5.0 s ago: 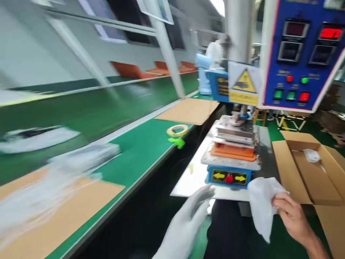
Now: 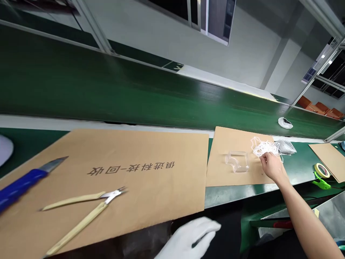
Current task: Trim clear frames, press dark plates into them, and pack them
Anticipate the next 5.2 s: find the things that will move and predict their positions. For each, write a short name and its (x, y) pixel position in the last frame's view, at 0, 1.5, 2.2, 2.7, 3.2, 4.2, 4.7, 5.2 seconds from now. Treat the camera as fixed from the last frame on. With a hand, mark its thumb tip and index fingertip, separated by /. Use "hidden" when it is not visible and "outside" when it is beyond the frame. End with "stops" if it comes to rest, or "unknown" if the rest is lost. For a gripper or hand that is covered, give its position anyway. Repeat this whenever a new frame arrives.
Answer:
thin white gasket: hidden (270, 152) (252, 163) (243, 168) (242, 166) stops
left hand: (216, 228)/(225, 228) (243, 144)/(245, 141) (248, 164)/(244, 166) (240, 161)/(237, 165) (239, 158)/(237, 160) (238, 155)/(236, 154) (237, 154)/(236, 153) (233, 154)/(234, 150)
right hand: (263, 157)/(263, 160) (286, 143)/(286, 148) (262, 164)/(262, 167) (250, 167)/(252, 170) (249, 164)/(250, 166) (248, 158)/(249, 159) (246, 156)/(247, 160) (242, 156)/(242, 160)

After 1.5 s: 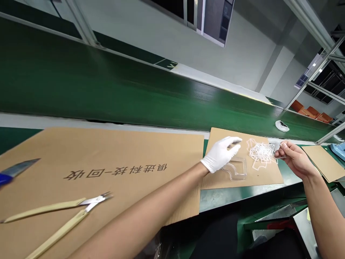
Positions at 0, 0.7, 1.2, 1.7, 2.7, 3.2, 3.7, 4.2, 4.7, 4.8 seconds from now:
thin white gasket: (267, 153) (247, 164) (238, 170) (237, 169) stops
left hand: (240, 146)/(242, 142) (246, 165)/(242, 167) (237, 163)/(233, 166) (236, 160)/(233, 162) (234, 157)/(232, 156) (233, 156)/(232, 155) (229, 155)/(230, 151) (227, 156)/(228, 155) (230, 160)/(230, 156) (230, 162)/(230, 156)
right hand: (283, 144)/(282, 149) (259, 166)/(259, 168) (247, 169)/(248, 171) (246, 165)/(246, 168) (244, 160)/(245, 160) (242, 158)/(243, 162) (238, 158)/(238, 162) (232, 158)/(234, 162) (231, 162)/(233, 159) (230, 163)/(233, 159)

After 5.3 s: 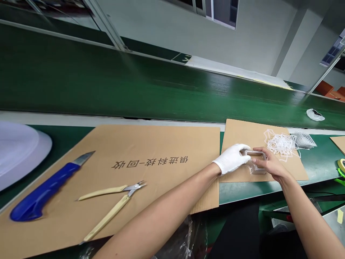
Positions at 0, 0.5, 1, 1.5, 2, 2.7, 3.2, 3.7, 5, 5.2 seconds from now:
dark plate with silver rim: hidden hidden hidden hidden hidden hidden hidden (344, 177) outside outside
small bubble wrap sleeve: hidden hidden hidden hidden hidden hidden hidden (343, 177) outside outside
left hand: (249, 158)/(251, 151) (254, 159)/(256, 152) (258, 169)/(258, 171) (251, 153)/(253, 150) (248, 149)/(249, 151) (305, 146)/(300, 145) (312, 148)/(302, 143) (341, 177)/(341, 175) outside/(270, 244) outside/(270, 252)
right hand: (253, 160)/(254, 150) (264, 165)/(266, 154) (266, 166)/(267, 158) (264, 158)/(265, 157) (264, 156)/(265, 154) (294, 237)/(283, 243) unknown

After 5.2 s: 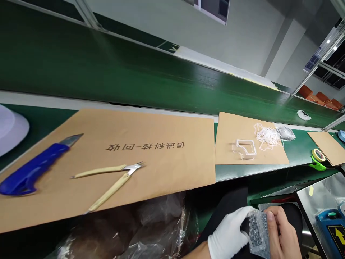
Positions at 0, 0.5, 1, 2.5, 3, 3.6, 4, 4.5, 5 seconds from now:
dark plate with silver rim: (259, 232) (250, 226) (283, 218) (247, 148) (247, 149) (246, 149) stops
small bubble wrap sleeve: (259, 234) (205, 228) (163, 223) hidden hidden hidden hidden hidden hidden
left hand: (248, 232)/(256, 216) (259, 248)/(253, 229) (176, 207)/(170, 209) (249, 147)/(246, 148) (247, 148)/(243, 150) (244, 149)/(243, 150) (241, 150)/(242, 149) (240, 142)/(239, 144) (238, 141)/(240, 142)
right hand: (273, 212)/(266, 216) (250, 242)/(246, 201) (302, 244)/(278, 191) (244, 161)/(249, 140) (245, 161)/(247, 144) (245, 162)/(245, 147) (245, 162)/(244, 148) (247, 159)/(247, 146) (248, 157)/(249, 148)

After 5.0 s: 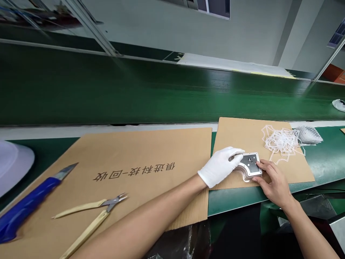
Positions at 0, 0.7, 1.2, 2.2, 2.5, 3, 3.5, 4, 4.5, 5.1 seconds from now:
left hand: (241, 154)/(245, 154) (244, 164)/(248, 155) (243, 161)/(248, 154) (237, 150)/(241, 153) (237, 148)/(240, 154) (244, 155)/(244, 156) (240, 145)/(238, 146) outside outside outside
right hand: (255, 177)/(256, 163) (254, 176)/(257, 157) (254, 176)/(256, 159) (256, 179)/(249, 171) (254, 178)/(247, 167) (255, 178)/(249, 168) (292, 234)/(286, 215) outside outside outside

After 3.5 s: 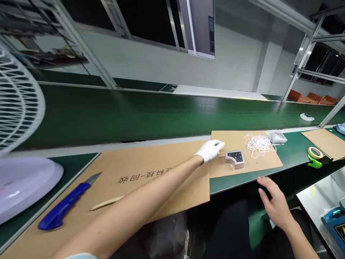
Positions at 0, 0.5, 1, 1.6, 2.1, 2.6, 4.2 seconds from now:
left hand: (226, 145)/(225, 148) (333, 191)/(330, 192) outside outside outside outside unknown
right hand: (262, 192)/(258, 181) outside outside outside outside outside outside

